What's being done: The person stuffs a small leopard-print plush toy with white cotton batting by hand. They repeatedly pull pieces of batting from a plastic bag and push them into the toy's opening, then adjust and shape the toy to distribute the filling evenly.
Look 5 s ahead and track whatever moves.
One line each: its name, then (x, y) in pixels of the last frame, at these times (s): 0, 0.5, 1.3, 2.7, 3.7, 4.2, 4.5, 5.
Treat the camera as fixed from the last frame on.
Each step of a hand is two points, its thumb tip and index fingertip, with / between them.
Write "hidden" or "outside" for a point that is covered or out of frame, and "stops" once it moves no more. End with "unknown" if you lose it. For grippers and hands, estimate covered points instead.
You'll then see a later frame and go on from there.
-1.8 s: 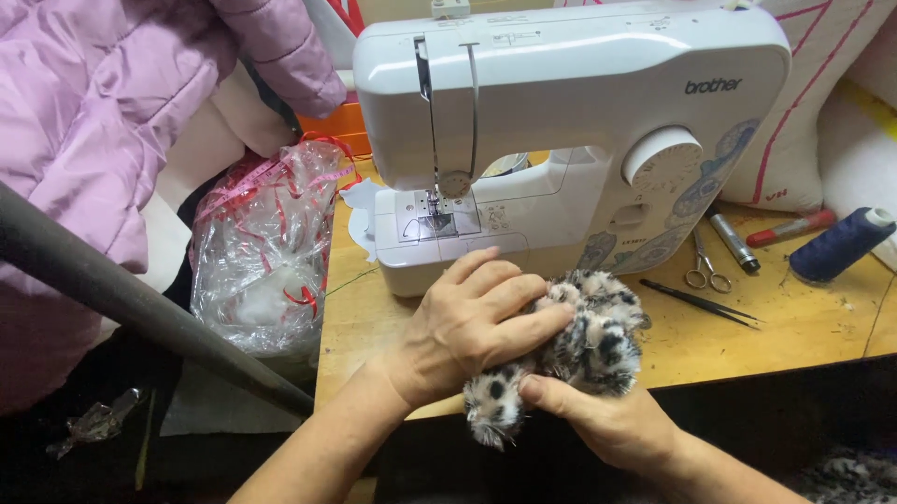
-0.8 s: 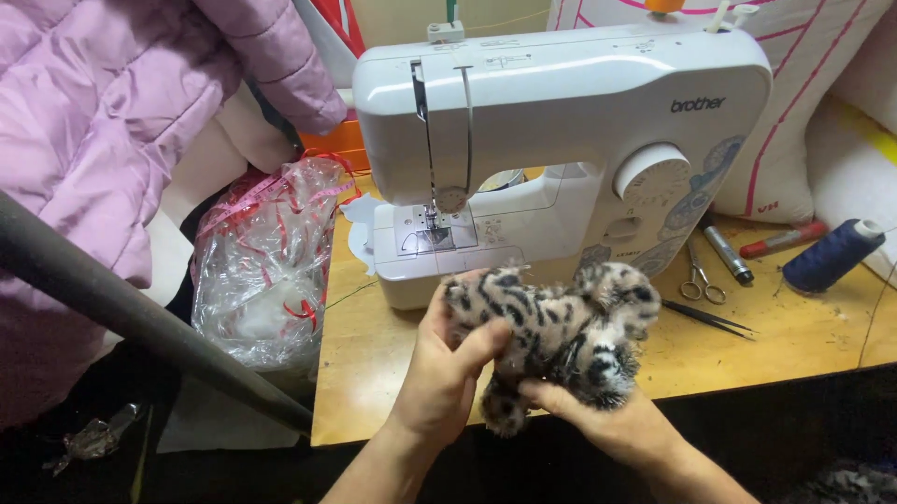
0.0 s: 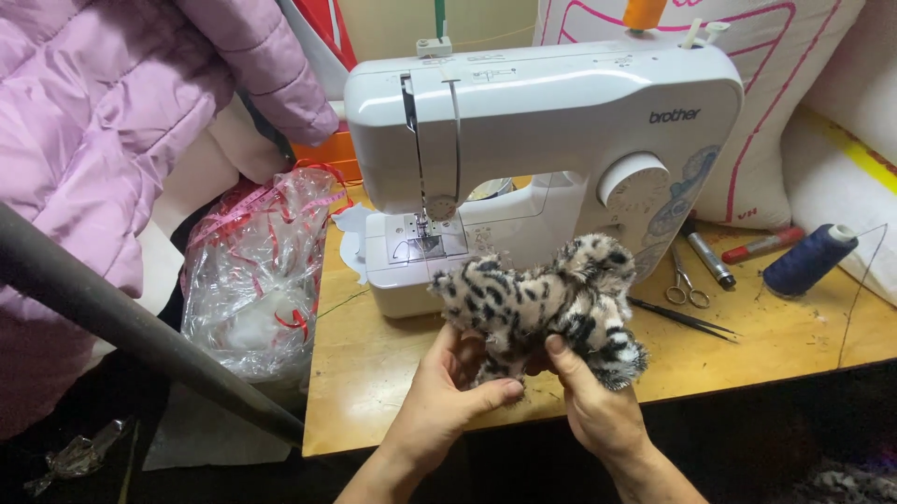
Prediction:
leopard-print plush toy: (540, 308) (517, 319) (502, 319) (479, 336) (461, 351) stops
left hand: (518, 379)/(501, 315) (508, 333)/(495, 307) (489, 333)/(490, 310) (458, 382)/(467, 365) (151, 459)/(169, 448) (288, 329)/(283, 296) (286, 320)/(286, 302) (277, 327)/(281, 295)
right hand: (550, 341)/(550, 301) (529, 359)/(532, 372) (511, 357)/(496, 325) (555, 360)/(546, 350) (511, 362)/(501, 336) (514, 370)/(501, 343) (520, 374)/(506, 348) (521, 374)/(504, 349)

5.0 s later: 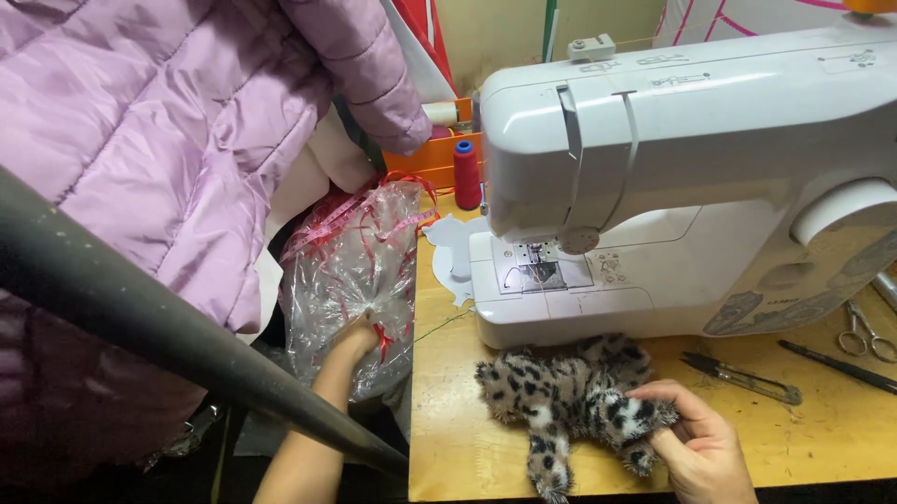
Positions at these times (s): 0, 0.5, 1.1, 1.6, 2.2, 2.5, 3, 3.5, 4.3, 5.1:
leopard-print plush toy: (572, 396) (576, 399) (570, 403) (659, 380) (692, 395) (651, 400) (703, 396) (612, 402) (636, 386) (644, 412)
clump of white cotton batting: hidden (361, 350) outside outside (682, 478) (657, 435) (659, 466) (654, 456) (654, 456) (658, 423)
left hand: (364, 341)/(366, 307) (348, 395)/(350, 360) outside/(154, 476) outside/(592, 469) (693, 464)/(673, 433) (638, 410)/(628, 383) (677, 447)/(648, 405) (616, 392)/(627, 388) (622, 430)/(624, 414) (646, 424)/(658, 386)
right hand: (650, 430)/(628, 399) (647, 430)/(631, 397) (635, 420)/(637, 406) (675, 429)/(687, 419) (714, 467)/(712, 441) (696, 469)/(683, 472) (707, 465)/(686, 444) (696, 457)/(671, 442) (692, 454)/(689, 444) (669, 452)/(649, 432)

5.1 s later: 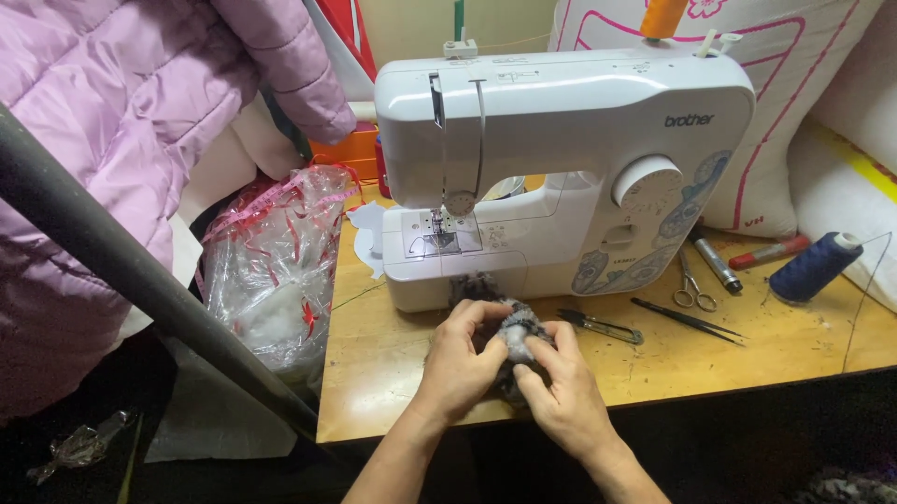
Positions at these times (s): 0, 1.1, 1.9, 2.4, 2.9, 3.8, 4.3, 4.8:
leopard-print plush toy: (505, 333) (505, 375) (516, 393) (519, 375) (524, 400) (519, 358) (535, 333) (506, 339)
left hand: (502, 338)/(514, 312) (527, 333)/(512, 332) (557, 328)/(544, 326) (540, 296)/(529, 299) (571, 322)/(558, 323) (551, 298)/(546, 289) (529, 362)/(531, 335) (493, 363)/(504, 331)
right hand: (522, 362)/(512, 353) (500, 391)/(524, 399) (523, 382)/(518, 336) (541, 359)/(521, 333) (524, 398)/(511, 384) (527, 366)/(518, 333) (530, 354)/(517, 337) (594, 327)/(588, 317)

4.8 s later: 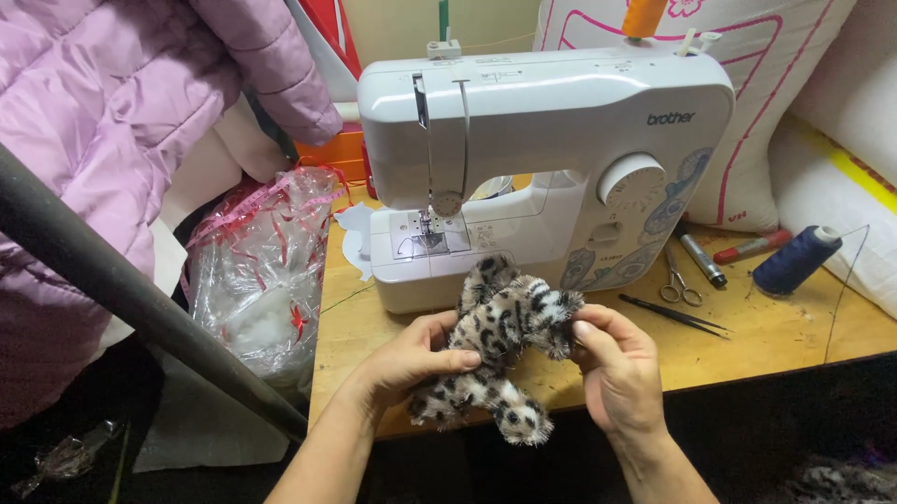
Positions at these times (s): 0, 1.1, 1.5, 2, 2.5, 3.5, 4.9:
leopard-print plush toy: (496, 340) (480, 350) (481, 352) (479, 357) (478, 353) (476, 350) (540, 284)
clump of white cotton batting: hidden hidden hidden hidden (280, 319) (119, 442) (532, 384)
left hand: (482, 364)/(494, 332) (278, 308)/(286, 292) (281, 301)/(285, 305) (286, 298)/(283, 302) (269, 345)/(275, 352) (121, 487)/(132, 450) (529, 321)/(508, 315)
right hand: (583, 326)/(577, 316) (524, 337)/(521, 323) (527, 343)/(527, 327) (528, 347)/(528, 331) (525, 345)/(523, 331) (526, 341)/(532, 321) (549, 375)/(553, 347)

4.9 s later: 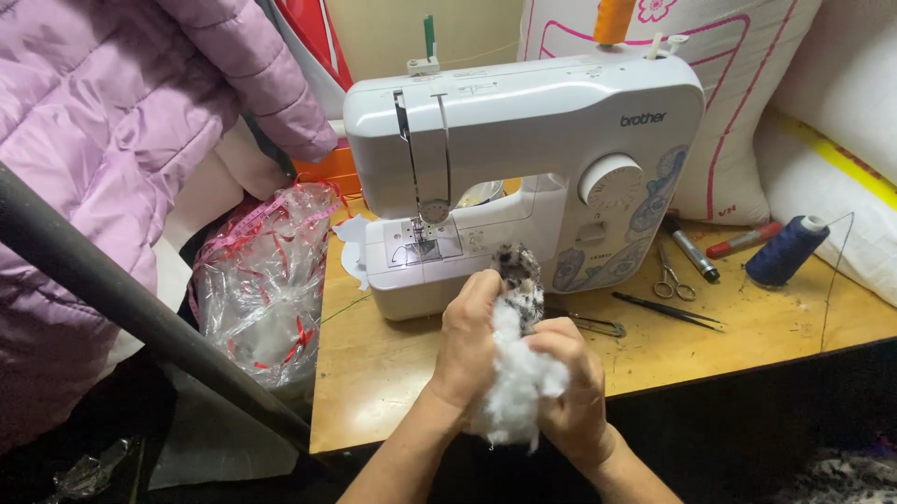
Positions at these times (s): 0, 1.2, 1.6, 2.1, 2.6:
clump of white cotton batting: (516, 381) (503, 354) (514, 359) (503, 373) (514, 362)
left hand: (513, 320)/(491, 316) (516, 327)/(503, 310) (506, 343)/(527, 311) (491, 333)/(492, 305) (483, 321)/(502, 300)
right hand: (530, 371)/(534, 344) (531, 364)/(526, 332) (537, 347)/(522, 350) (528, 358)/(512, 343) (547, 357)/(533, 334)

